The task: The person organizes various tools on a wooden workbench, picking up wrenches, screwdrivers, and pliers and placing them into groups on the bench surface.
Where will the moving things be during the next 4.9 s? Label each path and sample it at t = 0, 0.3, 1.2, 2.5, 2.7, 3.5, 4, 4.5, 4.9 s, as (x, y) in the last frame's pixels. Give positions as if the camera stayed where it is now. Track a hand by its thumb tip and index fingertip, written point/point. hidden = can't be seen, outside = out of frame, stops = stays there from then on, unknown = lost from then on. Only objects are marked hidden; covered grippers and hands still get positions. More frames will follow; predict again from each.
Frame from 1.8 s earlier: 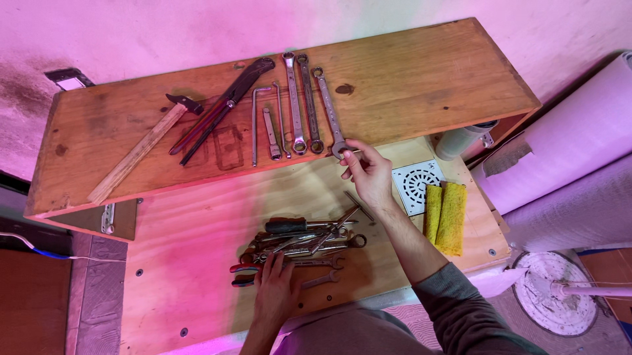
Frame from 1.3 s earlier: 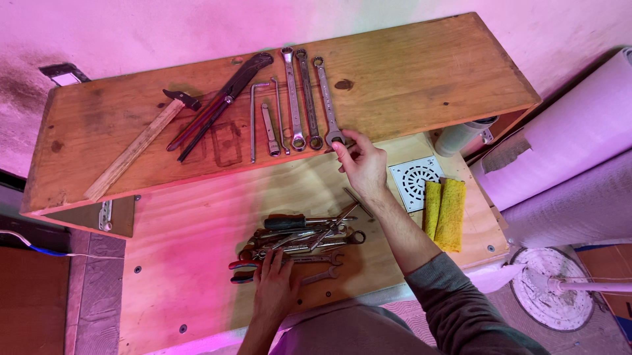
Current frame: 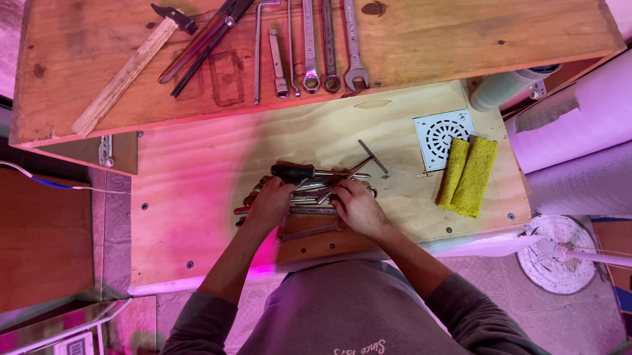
small combination wrench: hidden (307, 203) (180, 128) (140, 85) stops
T-handle socket wrench: (352, 176) (352, 176) (352, 176) (352, 176) (352, 176) (353, 167) (332, 185) (325, 203) (336, 203)
left hand: (293, 191)/(292, 188) (306, 211)/(306, 204) (145, 140)/(136, 134) (156, 154)/(141, 136) (257, 202)/(254, 190) (290, 219)/(286, 209) (323, 197)/(329, 185) (324, 198)/(331, 193) (338, 194)/(346, 194)
right hand: (333, 202)/(333, 192) (312, 205)/(307, 196) (199, 132)/(192, 119) (253, 207)/(251, 200) (293, 217)/(292, 206) (335, 200)/(342, 208) (337, 239)/(339, 230) (343, 232)/(352, 224) (345, 241)/(345, 236)

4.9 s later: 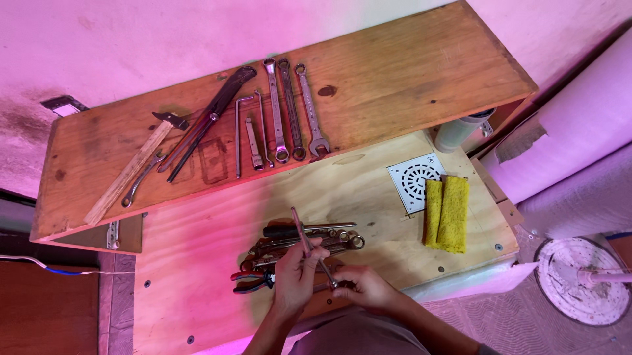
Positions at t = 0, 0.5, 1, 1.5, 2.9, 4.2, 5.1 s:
T-handle socket wrench: (318, 258) (345, 123) (324, 85) (326, 74) (326, 80) stops
medium silver combination wrench: (304, 291) (304, 291) (304, 291) (304, 291) (304, 291) (309, 290) (312, 265)
left hand: (316, 249)/(324, 248) (334, 272)/(339, 270) (330, 278)/(335, 279) (319, 288)/(327, 283) (283, 312)/(290, 311) (293, 290)/(293, 292) (292, 293)/(289, 273)
right hand: (331, 295)/(332, 289) (348, 180)/(351, 179) (336, 97)/(339, 121) (337, 87)/(346, 102) (287, 121)/(303, 122) (321, 298)/(320, 285) (327, 253)/(331, 238)

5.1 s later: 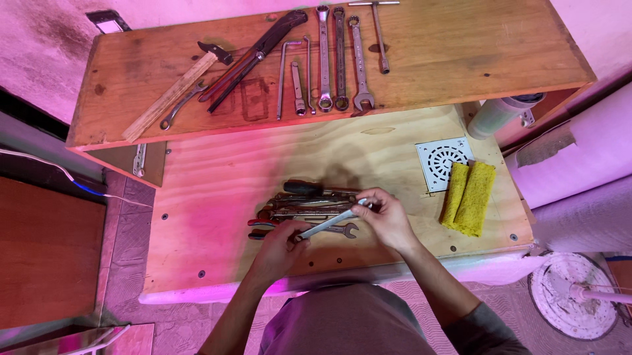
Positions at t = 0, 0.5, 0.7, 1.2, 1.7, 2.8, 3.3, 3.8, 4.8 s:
medium silver combination wrench: (332, 222) (290, 183) (267, 160) (243, 113) (244, 99) (250, 95) stops
large combination wrench: (324, 228) (324, 228) (324, 228) (324, 228) (324, 228) (324, 228) (328, 230) (326, 233) (338, 203)
left hand: (311, 242)/(311, 224) (280, 222)/(270, 208) (262, 199)/(249, 191) (230, 147)/(219, 140) (230, 127)/(222, 118) (305, 221)/(304, 213) (317, 228)/(315, 231) (319, 228)/(318, 230) (322, 177)/(311, 165)
right hand: (351, 210)/(356, 197) (305, 157)/(306, 140) (286, 126)/(282, 109) (266, 85)/(264, 81) (265, 80)/(263, 79) (317, 221)/(318, 215) (342, 237)/(340, 229) (340, 240)/(341, 229) (360, 236)/(356, 242)

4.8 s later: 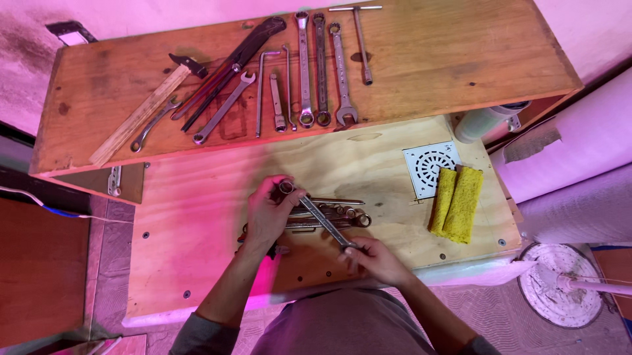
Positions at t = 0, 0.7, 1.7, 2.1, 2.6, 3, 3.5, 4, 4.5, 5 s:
large combination wrench: (322, 219) (384, 115) (380, 63) (384, 68) stops
long offset ring wrench: (308, 226) (308, 226) (308, 226) (308, 226) (308, 226) (304, 229) (308, 241) (366, 206) (472, 71) (487, 38)
left hand: (304, 192)/(292, 180) (325, 246)/(322, 226) (316, 263)/(315, 246) (294, 247)/(287, 236) (276, 243)/(263, 222) (272, 237)/(265, 225) (268, 240)/(265, 232) (284, 249)/(273, 229) (287, 247)/(280, 235) (285, 246)/(280, 236)
right hand: (346, 250)/(342, 256) (384, 174)/(381, 185) (389, 100)/(403, 122) (400, 113)/(403, 141) (315, 241)/(315, 234) (312, 237)/(312, 224) (309, 247)/(314, 239) (346, 215)/(376, 211) (446, 71)/(476, 86) (465, 29)/(483, 55)

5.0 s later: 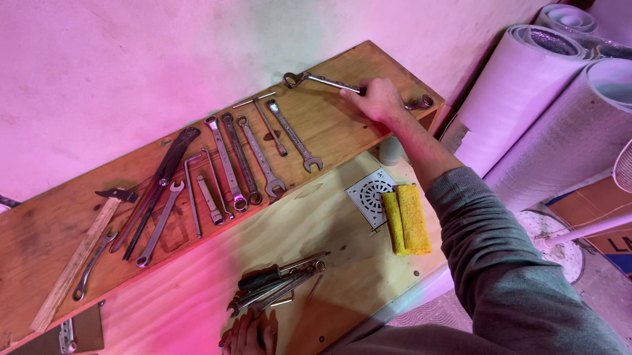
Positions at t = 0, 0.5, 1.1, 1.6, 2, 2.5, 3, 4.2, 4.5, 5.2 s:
red and black handled pliers: (247, 338) (247, 338) (247, 338) (247, 338) (247, 338) (253, 342) outside (196, 347) (152, 291) (124, 165)
left hand: (267, 326)/(259, 318) (266, 328)/(258, 318) (263, 329)/(258, 320) (263, 329)/(257, 318) (266, 329)/(257, 317) (269, 341)/(255, 326) (282, 354)/(266, 334) (210, 345)/(213, 318) (174, 291)/(163, 273) (129, 178)/(132, 157)
right hand: (338, 90)/(362, 102) (333, 89)/(356, 97) (335, 101)/(349, 91) (344, 92)/(352, 80) (318, 224)/(315, 219) (280, 343)/(275, 318) (276, 351)/outside (297, 317)/(299, 303) (290, 318)/(292, 289) (297, 203)/(306, 176)

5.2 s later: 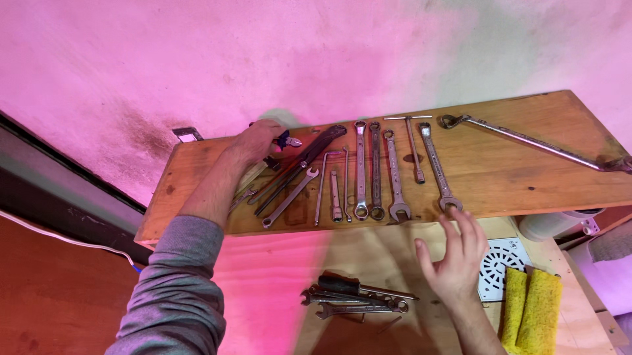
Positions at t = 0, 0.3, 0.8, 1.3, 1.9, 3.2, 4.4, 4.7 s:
small thin metal rod: (391, 322) (391, 322) (391, 322) (391, 322) hidden (376, 336) (300, 244) (303, 209)
left hand: (277, 151)/(287, 135) (282, 151)/(291, 133) (291, 143)/(293, 128) (318, 247)/(319, 236) (340, 349)/(341, 328) outside/(348, 336) (313, 268)/(301, 222) (297, 236)/(312, 196)
right hand: (419, 239)/(442, 217) (435, 229)/(466, 201) (439, 226)/(468, 201) (412, 277)/(420, 261) (363, 342)/(364, 319) (376, 337)/(376, 338) (372, 342)/(375, 345) (373, 342)/(375, 345)

